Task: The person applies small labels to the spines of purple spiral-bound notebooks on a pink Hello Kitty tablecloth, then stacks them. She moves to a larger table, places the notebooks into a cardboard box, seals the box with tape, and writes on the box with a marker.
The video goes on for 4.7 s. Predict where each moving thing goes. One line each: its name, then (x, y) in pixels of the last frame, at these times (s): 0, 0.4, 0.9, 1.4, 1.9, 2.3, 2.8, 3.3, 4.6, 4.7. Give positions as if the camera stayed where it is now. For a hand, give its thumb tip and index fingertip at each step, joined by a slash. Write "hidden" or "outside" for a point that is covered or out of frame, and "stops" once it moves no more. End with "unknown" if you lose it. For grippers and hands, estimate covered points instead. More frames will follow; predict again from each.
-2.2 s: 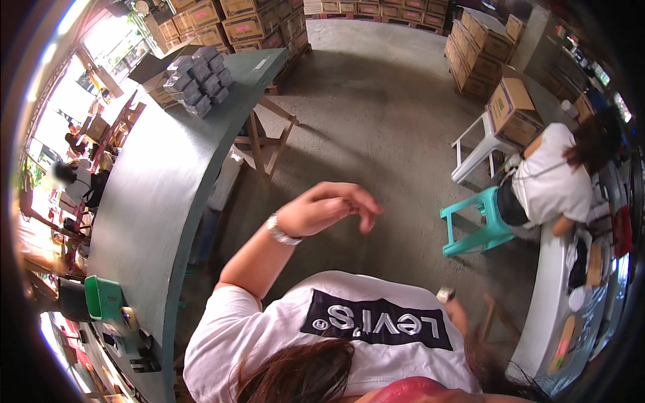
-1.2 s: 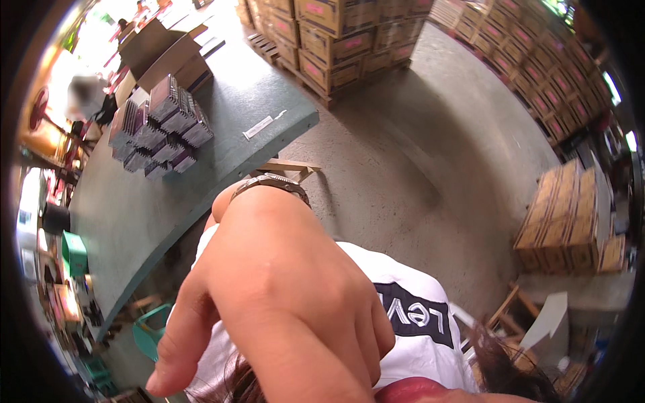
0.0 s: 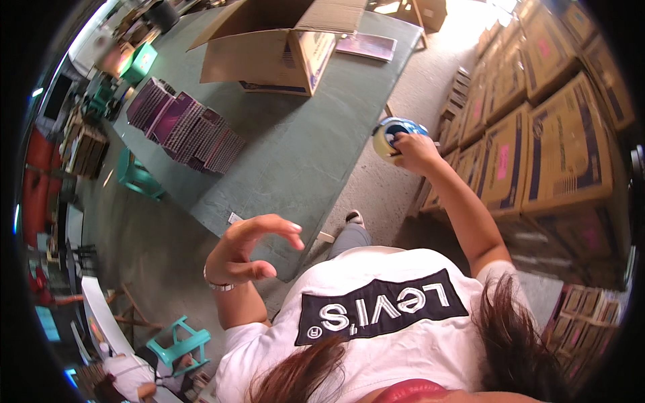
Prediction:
blue tape dispenser: (397, 138) (345, 76) (330, 66) stops
purple notebook bundle 1: hidden hidden (178, 137) (220, 149) outside (266, 25) hidden hidden hidden hidden
purple notebook bundle 2: hidden hidden hidden (200, 142) (243, 98) (229, 113) (238, 4) (269, 15) hidden hidden
purple notebook bundle 3: hidden hidden hidden (187, 167) (233, 154) (228, 172) (224, 36) (227, 23) hidden hidden
left hand: (265, 282)/(291, 227) (191, 163)/(199, 149) (172, 163)/(183, 182) (170, 173)/(176, 161) (213, 143)/(217, 125) (196, 163)/(195, 142) (192, 42)/(201, 33) (199, 24)/(205, 22) (215, 212)/(218, 220) (216, 208)/(220, 215)
right hand: (399, 163)/(400, 153) (351, 102)/(347, 92) (286, 123)/(278, 115) (229, 154)/(232, 134) outside (276, 26)/(274, 22) (240, 12)/(223, 8) (245, 0)/(239, 18) (291, 33)/(297, 32) (285, 36)/(287, 32)

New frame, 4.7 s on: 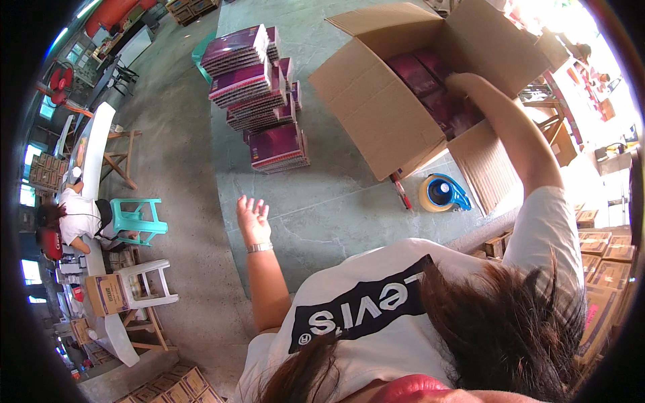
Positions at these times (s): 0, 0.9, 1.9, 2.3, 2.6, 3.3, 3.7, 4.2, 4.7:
purple notebook bundle 4: (278, 148) (262, 182) (428, 65) (400, 76) (400, 76) hidden hidden hidden hidden
purple notebook bundle 5: (235, 50) (235, 50) (235, 50) (235, 50) (235, 50) (393, 25) (433, 52) hidden hidden
purple notebook bundle 6: (242, 83) (242, 83) (242, 83) (242, 83) (242, 83) (240, 72) (393, 34) (382, 65) (399, 70)
left hand: (243, 195)/(243, 195) (241, 182)/(260, 161) (428, 37)/(425, 46) (429, 12)/(412, 8) (192, 74)/(183, 94) (218, 78)/(191, 81) (384, 9)/(367, 2) (302, 54)/(296, 49) (226, 164)/(227, 163)
right hand: (438, 99)/(444, 93) (281, 211)/(286, 176) (478, 79)/(473, 78) (443, 123)/(438, 122) (337, 18)/(342, 26) (394, 39)/(409, 11) (412, 81)/(413, 58) (395, 95)/(385, 57) (407, 84)/(407, 73)

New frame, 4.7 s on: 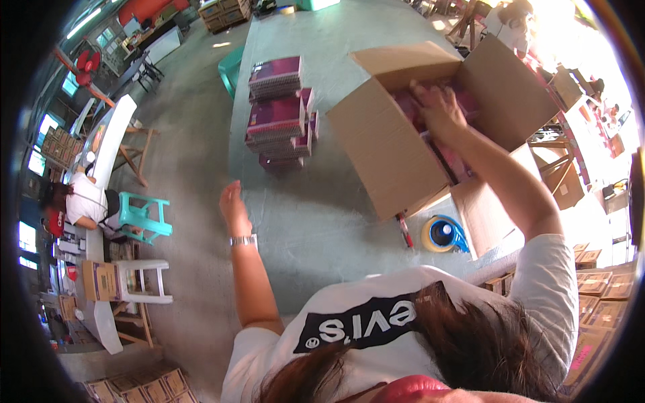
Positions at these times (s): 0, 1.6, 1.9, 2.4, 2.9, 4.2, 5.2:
purple notebook bundle 7: (276, 116) (445, 160) (452, 162) (487, 170) (487, 170) hidden hidden
purple notebook bundle 8: hidden (327, 178) (341, 166) (449, 107) (460, 136) hidden hidden
purple notebook bundle 9: hidden (291, 214) (303, 205) (410, 124) (450, 103) hidden hidden
purple notebook bundle 10: (275, 77) (275, 77) (275, 77) (275, 77) (275, 77) (280, 72) (406, 87)
left hand: (237, 184)/(238, 183) (277, 181)/(323, 148) (290, 162)/(332, 139) (382, 96)/(398, 83) (471, 86)/(444, 44) (266, 63)/(242, 110) (280, 141)/(281, 120)
right hand: (417, 124)/(419, 112) (450, 131)/(462, 142) (441, 142)/(441, 138) (459, 83)/(439, 71) (466, 118)/(460, 117) (304, 86)/(306, 91) (428, 79)/(422, 87)

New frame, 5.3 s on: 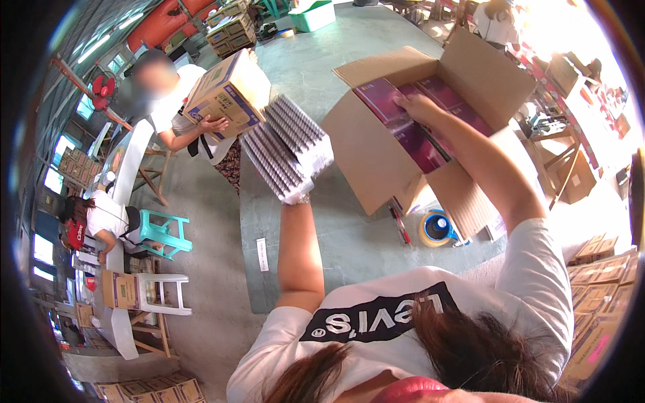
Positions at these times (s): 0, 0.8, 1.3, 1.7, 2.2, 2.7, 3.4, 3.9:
purple notebook bundle 11: (299, 133) (419, 84) (414, 86) (414, 86) (414, 86) (414, 86) (414, 86) hidden
purple notebook bundle 12: (274, 163) (400, 86) (439, 65) (440, 70) (441, 76) (441, 76) (441, 76) hidden
purple notebook bundle 13: hidden (275, 134) (275, 134) (275, 134) (275, 134) (282, 130) (410, 128) (440, 174)
purple notebook bundle 14: (283, 163) (283, 163) (283, 163) (283, 163) (283, 163) (292, 176) (339, 240) (437, 116)
left hand: (299, 139)/(286, 124) (373, 70)/(376, 64) (326, 79)/(308, 71) (264, 179)/(264, 179) (270, 167)/(260, 179) (297, 180)/(285, 176) (328, 233)/(314, 221) (323, 160)/(295, 121)
right hand: (394, 98)/(401, 103) (418, 73)/(418, 71) (438, 56)/(444, 51) (394, 74)/(394, 63) (289, 136)/(287, 107) (288, 140)/(288, 114) (412, 150)/(426, 130) (426, 142)/(458, 67)

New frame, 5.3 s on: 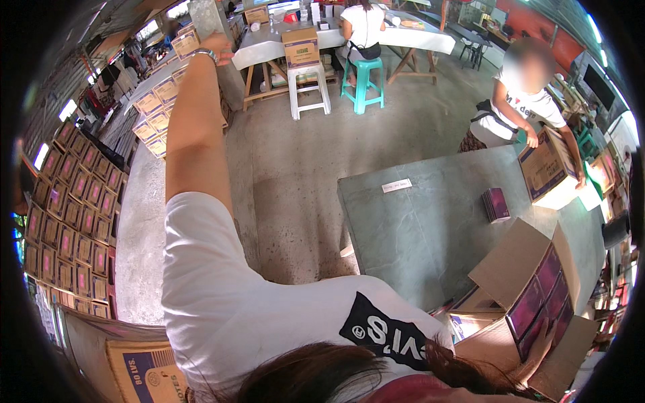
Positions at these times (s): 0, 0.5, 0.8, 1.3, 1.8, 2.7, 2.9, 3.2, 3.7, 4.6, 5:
purple notebook bundle 15: (495, 205) (495, 205) (495, 205) (495, 205) (495, 205) (495, 205) (495, 205) (495, 205) (495, 205) (493, 169) (566, 297)
left hand: (229, 38)/(227, 37) (262, 41)/(264, 42) (281, 29)/(281, 30) (386, 294)/(409, 313) (403, 281)/(429, 291) (428, 43)/(425, 34) (335, 23)/(336, 23) (299, 16)/(302, 19) (473, 171)/(469, 161) (497, 176)/(496, 159) (524, 285)/(566, 244)
right hand: (547, 320)/(556, 317) (546, 322)/(554, 320) (544, 323)/(552, 321) (545, 324)/(553, 323) (545, 325)/(553, 324) (543, 332)/(550, 330) (542, 329)/(550, 327) (544, 333)/(551, 330) (541, 343)/(545, 345) (554, 331)/(559, 331) (561, 305)/(581, 308)

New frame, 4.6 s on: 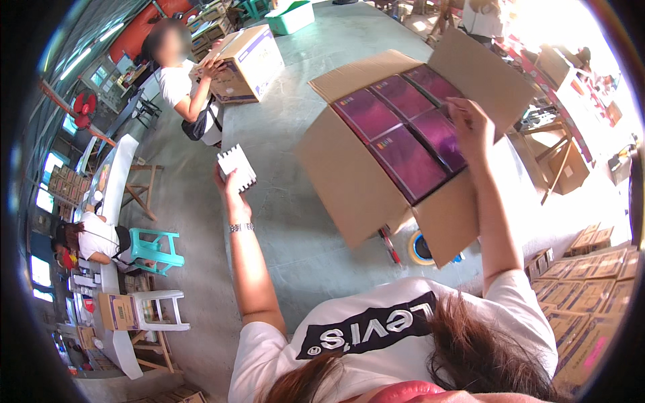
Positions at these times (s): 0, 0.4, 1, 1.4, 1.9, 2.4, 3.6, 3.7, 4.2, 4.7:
blue tape dispenser: (424, 248) (424, 248) (424, 248) (424, 248) (424, 248) (424, 248) (422, 248) (422, 248) (425, 248) (493, 172)
cardboard box: (403, 146) (403, 146) (431, 148) (423, 146) (414, 138) (414, 137) (429, 151) stops
purple notebook bundle 15: (237, 168) (417, 121) (445, 140) hidden hidden hidden hidden hidden hidden hidden
left hand: (244, 167)/(228, 159) (380, 199)/(333, 127) (401, 220)/(387, 182) (414, 182)/(405, 167) (407, 171)/(368, 150) (393, 169)/(375, 155) (426, 119)/(391, 101) unknown
right hand: (450, 109)/(451, 98) (427, 125)/(442, 82) (516, 108)/(530, 101) (509, 91)/(480, 114) (433, 93)/(438, 72) (424, 22)/(397, 32) (418, 246)/(414, 241) (418, 245)/(414, 240) (434, 235)/(426, 236) (504, 154)/(480, 155)

